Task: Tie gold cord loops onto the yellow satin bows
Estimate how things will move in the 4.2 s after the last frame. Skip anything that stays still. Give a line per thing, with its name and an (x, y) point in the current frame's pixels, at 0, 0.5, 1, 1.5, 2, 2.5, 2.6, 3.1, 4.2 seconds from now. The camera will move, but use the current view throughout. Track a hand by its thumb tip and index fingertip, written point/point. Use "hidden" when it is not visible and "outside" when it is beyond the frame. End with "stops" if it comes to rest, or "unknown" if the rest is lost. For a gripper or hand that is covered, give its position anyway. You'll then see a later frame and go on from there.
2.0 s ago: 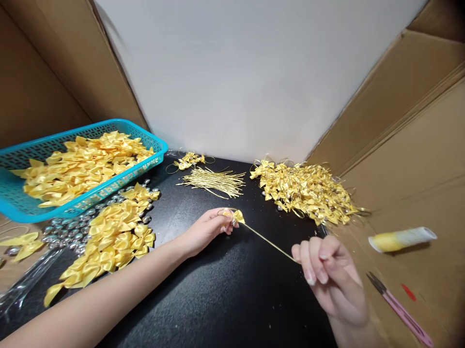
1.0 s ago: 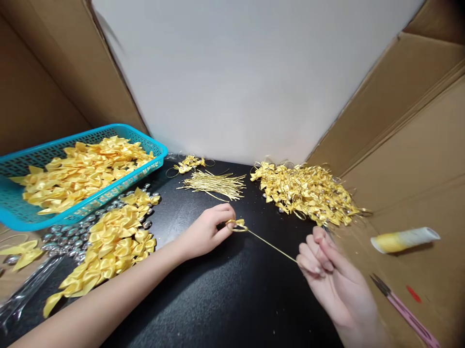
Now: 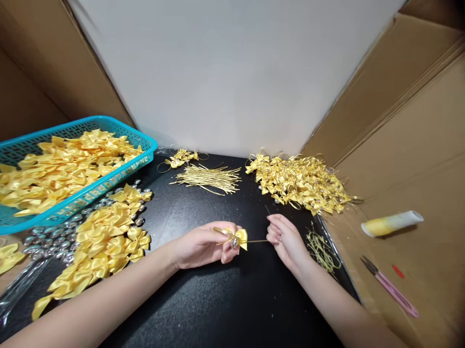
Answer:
yellow satin bow with bell: (239, 239) (241, 227) (245, 233) (247, 236) (246, 237) (247, 237) (247, 236) (246, 236) (247, 240)
gold cord with needle: (258, 242) (251, 254) (248, 254) stops
left hand: (232, 241)/(225, 247) (238, 229)/(230, 243) (242, 235)/(233, 250) (243, 238)/(234, 251) (243, 238)/(233, 249) (245, 238)/(235, 248) (245, 238)/(236, 248) (244, 236)/(234, 246) (246, 241)/(236, 252)
right hand: (268, 216)/(274, 223) (263, 235)/(261, 245) (253, 248)/(252, 260) (254, 248)/(253, 261) (254, 251)/(253, 261) stops

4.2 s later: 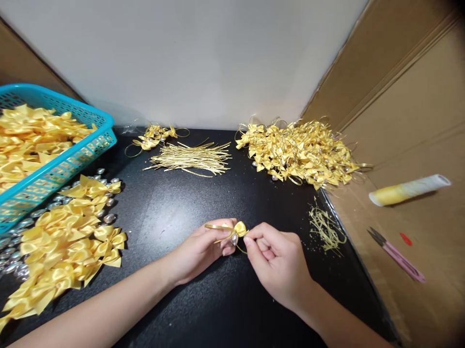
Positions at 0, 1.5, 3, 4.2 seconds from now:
gold cord with needle: (240, 248) (242, 245) (246, 245) (247, 233)
right hand: (252, 240)/(249, 253) (252, 235)/(242, 241) (250, 233)/(242, 240) (246, 231)/(240, 230)

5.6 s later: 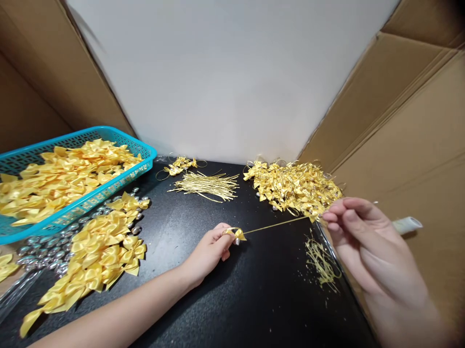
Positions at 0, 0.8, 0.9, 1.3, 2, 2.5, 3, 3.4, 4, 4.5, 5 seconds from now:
yellow satin bow with bell: (238, 234) (239, 235) (239, 233) (243, 235) (242, 240) stops
gold cord with needle: (280, 223) (280, 225) (278, 224) (244, 249) stops
left hand: (237, 237)/(230, 249) (235, 237)/(228, 247) (236, 235)/(228, 246) (242, 239)/(235, 256) (237, 241)/(237, 260) (238, 244)/(235, 264) (239, 245)/(237, 265) (239, 245)/(236, 265) (239, 247)/(238, 267) stops
right hand: (347, 214)/(350, 207) (346, 211)/(348, 208) (328, 221)/(329, 216) (242, 254)/(241, 256) (246, 252)/(243, 259) stops

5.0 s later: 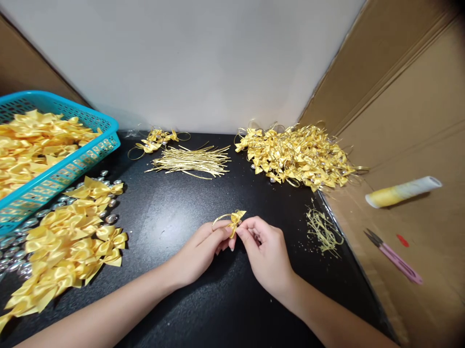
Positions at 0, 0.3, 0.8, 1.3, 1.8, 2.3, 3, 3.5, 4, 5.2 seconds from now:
yellow satin bow with bell: (236, 219) (236, 220) (238, 223) (234, 217) (237, 218) (236, 224) (235, 224) (233, 217) (234, 218) (230, 234)
gold cord with needle: (238, 225) (237, 225) (240, 217) (237, 211) (238, 213) (238, 209) (239, 219) (277, 213) (274, 217) (233, 203)
left hand: (232, 227)/(230, 251) (233, 228)/(226, 251) (233, 230)/(222, 252) (231, 226)/(220, 248) (231, 226)/(224, 248) (238, 233)/(230, 254) (237, 233)/(231, 251) (231, 224)/(219, 238) (231, 225)/(223, 239) (231, 213)/(232, 202)
right hand: (238, 228)/(237, 240) (238, 229)/(236, 241) (237, 230)/(240, 241) (238, 233)/(235, 235) (245, 228)/(241, 228) (242, 227)/(235, 233) (238, 229)/(236, 232) (359, 192)/(348, 199) (318, 191)/(319, 189) (245, 160)/(247, 163)

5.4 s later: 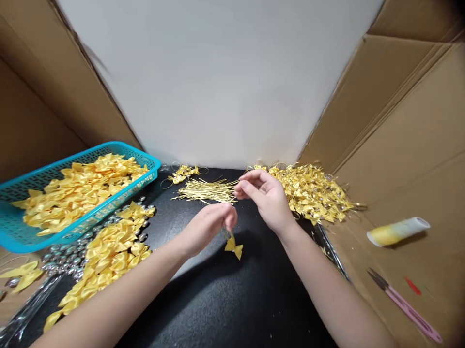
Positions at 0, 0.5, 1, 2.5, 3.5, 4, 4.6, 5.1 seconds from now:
yellow satin bow with bell: (233, 247) (230, 229) (217, 224) (218, 245) (231, 228) stops
gold cord with needle: (232, 208) (234, 210) hidden (230, 225) (229, 225) (233, 213) (238, 218) (239, 216)
left hand: (234, 206)/(229, 227) (241, 216)/(244, 228) (222, 207)/(226, 222) (228, 233)/(236, 251) (214, 236)/(226, 233) (226, 224)/(230, 227) (234, 217)/(237, 220) (233, 215)/(237, 212)
right hand: (240, 183)/(242, 185) (234, 209)/(232, 211) (228, 212)/(217, 210) (229, 230)/(231, 226) (236, 214)/(240, 215) (238, 211)/(242, 213) (241, 207)/(244, 211) (240, 207)/(244, 210)

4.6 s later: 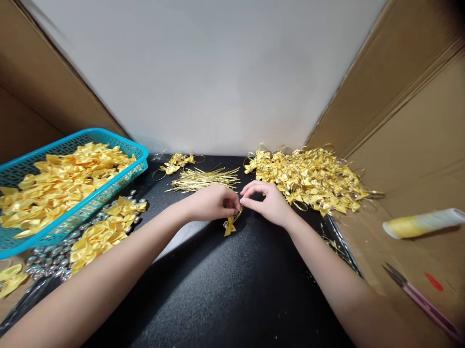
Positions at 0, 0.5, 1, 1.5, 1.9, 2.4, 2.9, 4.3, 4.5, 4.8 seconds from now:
left hand: (233, 211)/(237, 214) (232, 209)/(237, 205) (241, 213)/(238, 217) (237, 217)/(233, 220) (238, 216)/(230, 220) (233, 218)/(231, 221) (230, 223)/(230, 226) (236, 215)/(235, 218) (234, 218)/(235, 219) (236, 220)/(235, 221)
right hand: (241, 200)/(245, 204) (240, 200)/(244, 203) (238, 202)/(240, 205) (244, 212)/(239, 208) (238, 213)/(235, 214) (246, 209)/(243, 209) (256, 204)/(250, 204) (236, 213)/(235, 214) (236, 213)/(234, 214) (239, 211)/(236, 212)

